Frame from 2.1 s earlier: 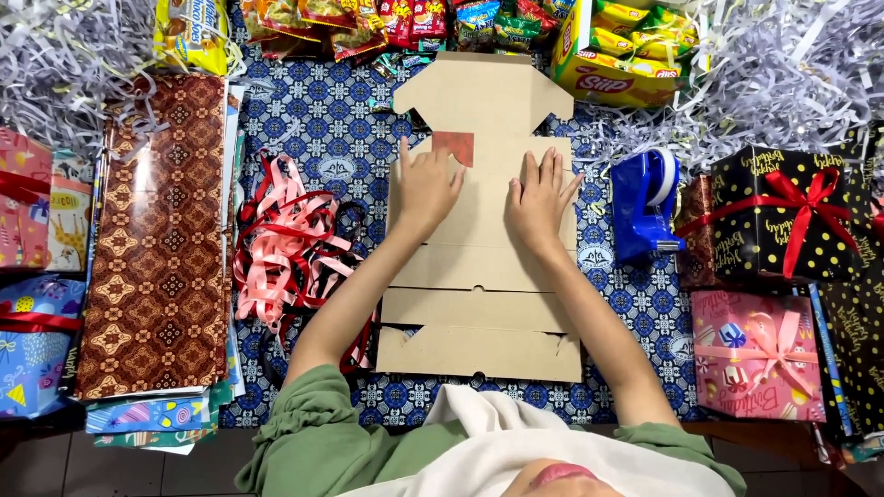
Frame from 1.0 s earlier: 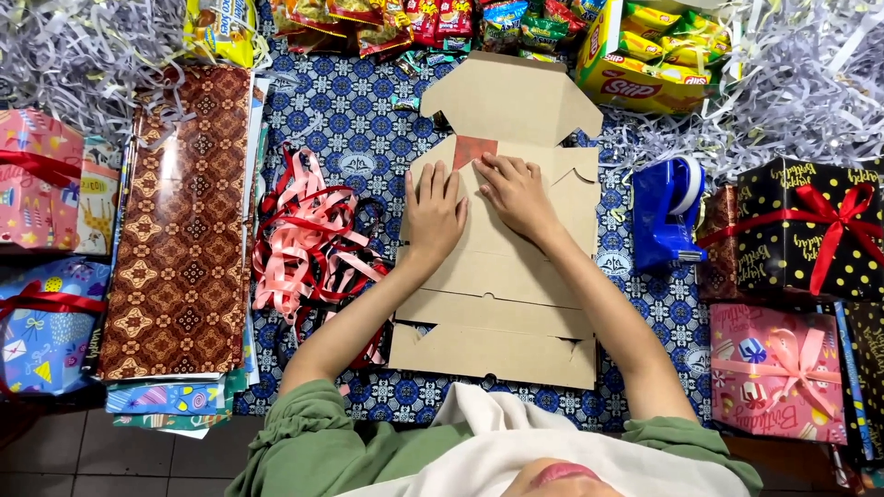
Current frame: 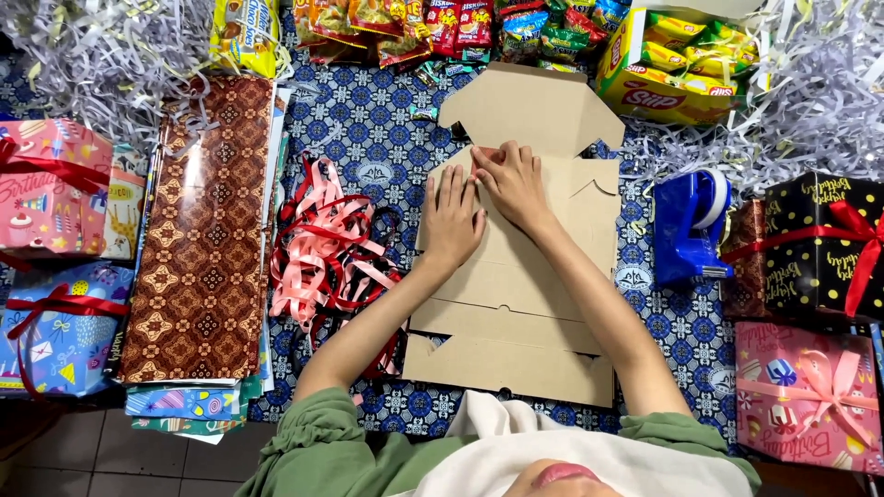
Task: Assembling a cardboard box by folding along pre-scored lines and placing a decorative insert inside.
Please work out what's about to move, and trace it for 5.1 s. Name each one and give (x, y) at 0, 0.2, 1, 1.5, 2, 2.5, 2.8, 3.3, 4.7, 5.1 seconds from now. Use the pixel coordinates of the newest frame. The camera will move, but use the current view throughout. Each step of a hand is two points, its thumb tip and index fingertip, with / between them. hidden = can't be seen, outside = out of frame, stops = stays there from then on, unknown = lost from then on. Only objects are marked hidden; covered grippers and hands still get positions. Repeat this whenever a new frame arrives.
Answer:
left hand: (484, 211)/(474, 178) (483, 211)/(473, 177) (498, 221)/(529, 211) (499, 229)/(487, 193) (510, 210)/(503, 182) (533, 202)/(550, 165) (543, 185)/(555, 150) (541, 190)/(551, 156) (541, 197)/(548, 162) (544, 198)/(543, 164)
right hand: (475, 173)/(474, 154) (481, 178)/(476, 177) (477, 195)/(466, 162) (585, 153)/(625, 120) (559, 159)/(588, 127) (551, 189)/(557, 156) (550, 186)/(560, 155) (543, 189)/(556, 162) (535, 204)/(553, 174) (541, 144)/(563, 121)

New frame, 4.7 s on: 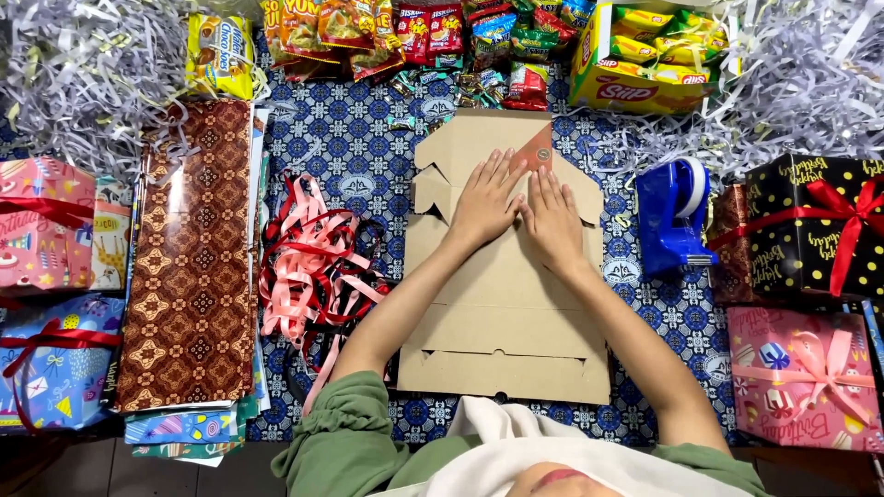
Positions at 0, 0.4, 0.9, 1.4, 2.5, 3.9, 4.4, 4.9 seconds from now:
left hand: (522, 198)/(526, 163) (525, 199)/(521, 165) (518, 203)/(503, 155) (430, 135)/(420, 138) (467, 205)/(468, 169) (468, 200)/(462, 179) (483, 191)/(470, 158) (473, 192)/(462, 163)
right hand: (517, 205)/(532, 174) (517, 146)/(538, 121) (501, 151)/(497, 138) (526, 152)/(536, 130) (490, 170)/(480, 160) (461, 167)/(446, 166) (521, 142)/(518, 109) (521, 139)/(516, 115)

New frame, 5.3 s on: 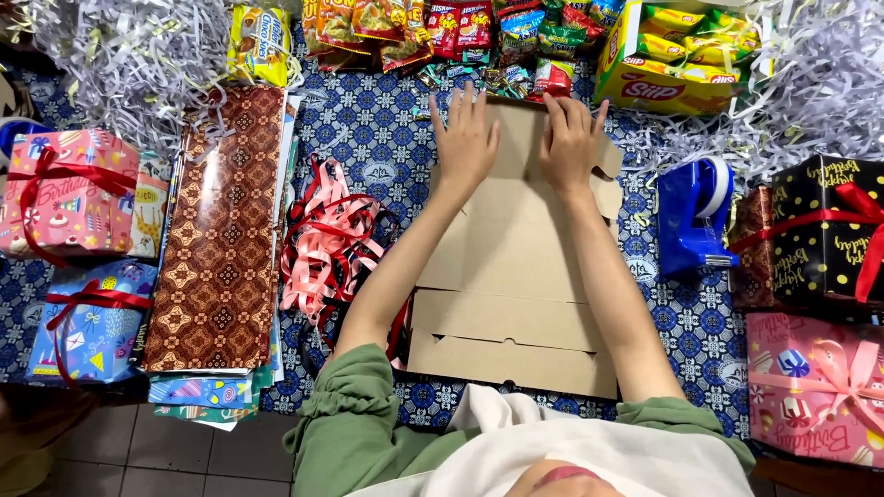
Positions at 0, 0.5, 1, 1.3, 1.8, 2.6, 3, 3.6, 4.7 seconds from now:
brown cardboard box blank with red printed side: (517, 237) (514, 231) (513, 230) (520, 223) (527, 218) (525, 204) (506, 279) (518, 275) (519, 279)
left hand: (499, 121)/(484, 91) (484, 105)/(473, 91) (486, 122)/(471, 111) (438, 73)/(474, 79) (461, 243)/(463, 201) (435, 256)/(446, 259) (444, 275)/(440, 274) (512, 191)/(516, 157) (500, 186)/(488, 158)
right hand: (549, 119)/(545, 96) (562, 91)/(546, 90) (548, 113)/(535, 96) (576, 88)/(563, 85) (594, 77)/(584, 75) (553, 25)/(537, 20) (546, 162)/(543, 161) (542, 155)/(534, 153) (528, 176)/(554, 158)

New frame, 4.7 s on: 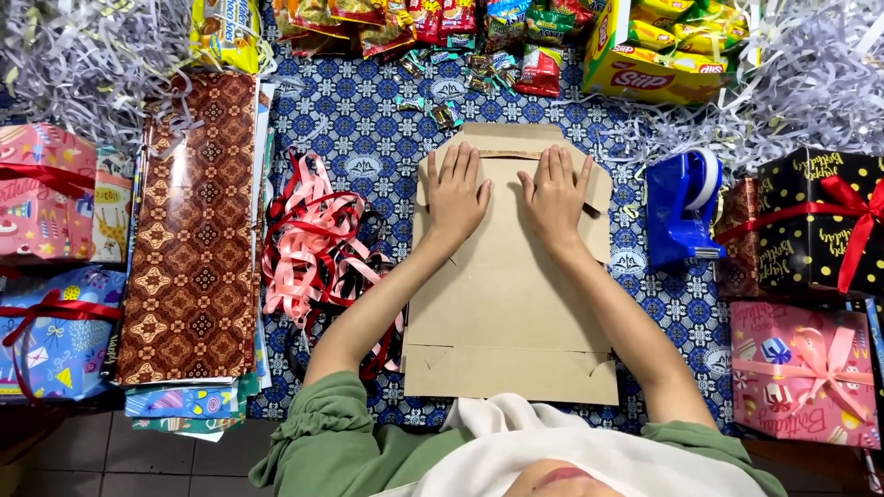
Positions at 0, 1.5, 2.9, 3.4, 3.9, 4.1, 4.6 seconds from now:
brown cardboard box blank with red printed side: (510, 276) (510, 274) (532, 232) (530, 235) (532, 201) (525, 176) (525, 223)
left hand: (490, 181)/(476, 151) (494, 188)/(494, 165) (443, 253)/(414, 225) (445, 254)/(437, 226) (437, 227)/(429, 200) (443, 233)/(403, 184) (472, 262)/(466, 245)
right hand: (517, 170)/(544, 151) (514, 153)/(530, 148) (559, 74)/(581, 95) (577, 80)/(598, 100) (586, 11)/(588, 22) (574, 23)/(581, 37) (543, 232)/(552, 222)

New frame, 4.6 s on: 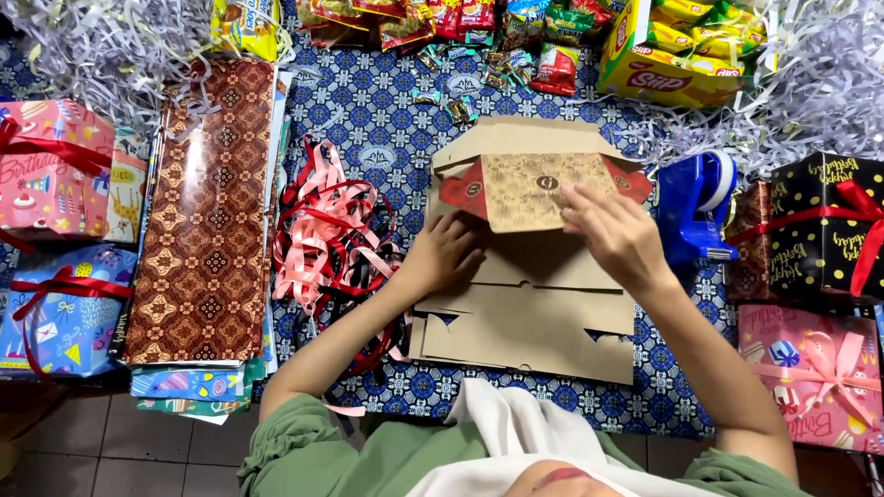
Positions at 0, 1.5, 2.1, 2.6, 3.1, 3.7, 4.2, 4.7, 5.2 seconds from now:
brown cardboard box blank with red printed side: (539, 214) (529, 222) (533, 217) (528, 235) (529, 221) (526, 211) (538, 206) (529, 156) (534, 207)
left hand: (483, 253)/(478, 237) (454, 213)/(459, 189) (458, 214)/(468, 188) (460, 215)/(474, 197) (463, 218)/(442, 172) (459, 215)/(426, 167) (452, 208)/(442, 182) (426, 188)/(422, 161) (448, 211)/(443, 190)
right hand: (558, 222)/(568, 212) (517, 198)/(522, 169) (479, 199)/(470, 175) (580, 222)/(603, 169) (544, 257)/(527, 239) (585, 188)/(606, 186) (637, 165)/(634, 155) (676, 144)/(662, 84) (636, 157)/(636, 148)

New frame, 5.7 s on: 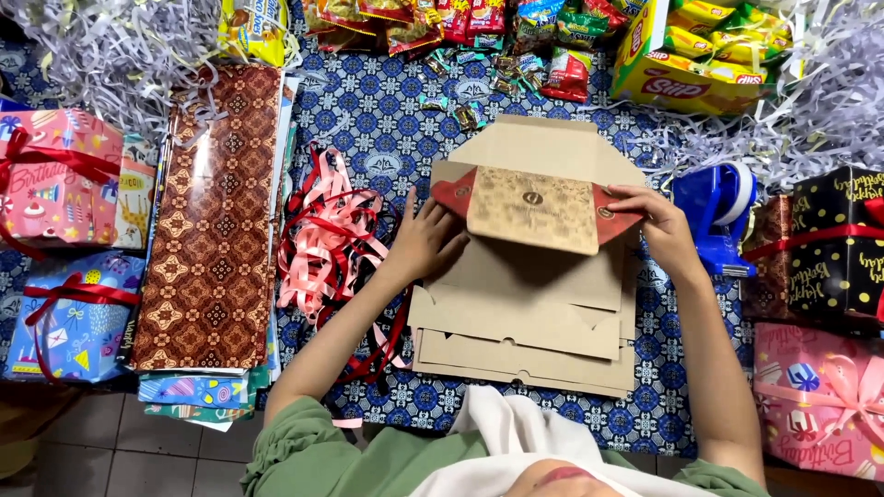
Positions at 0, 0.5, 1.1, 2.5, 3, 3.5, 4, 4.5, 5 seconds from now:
brown cardboard box blank with red printed side: (528, 246) (529, 248) (522, 252) (526, 258) (523, 249) (526, 219) (530, 215) stops
left hand: (469, 235)/(465, 207) (457, 234)/(432, 230) (474, 260)/(489, 230) (476, 256)/(487, 219) (459, 227)/(449, 182) (461, 228)/(458, 188) (476, 229)/(484, 188) (542, 176)/(584, 133) (552, 160)/(560, 137)
right hand: (641, 221)/(610, 205) (628, 211)/(602, 211) (525, 208)/(552, 165) (603, 219)/(603, 198) (590, 247)/(574, 225) (589, 150)/(591, 112) (624, 139)/(632, 131) (583, 147)/(574, 145) (617, 129)/(592, 145)

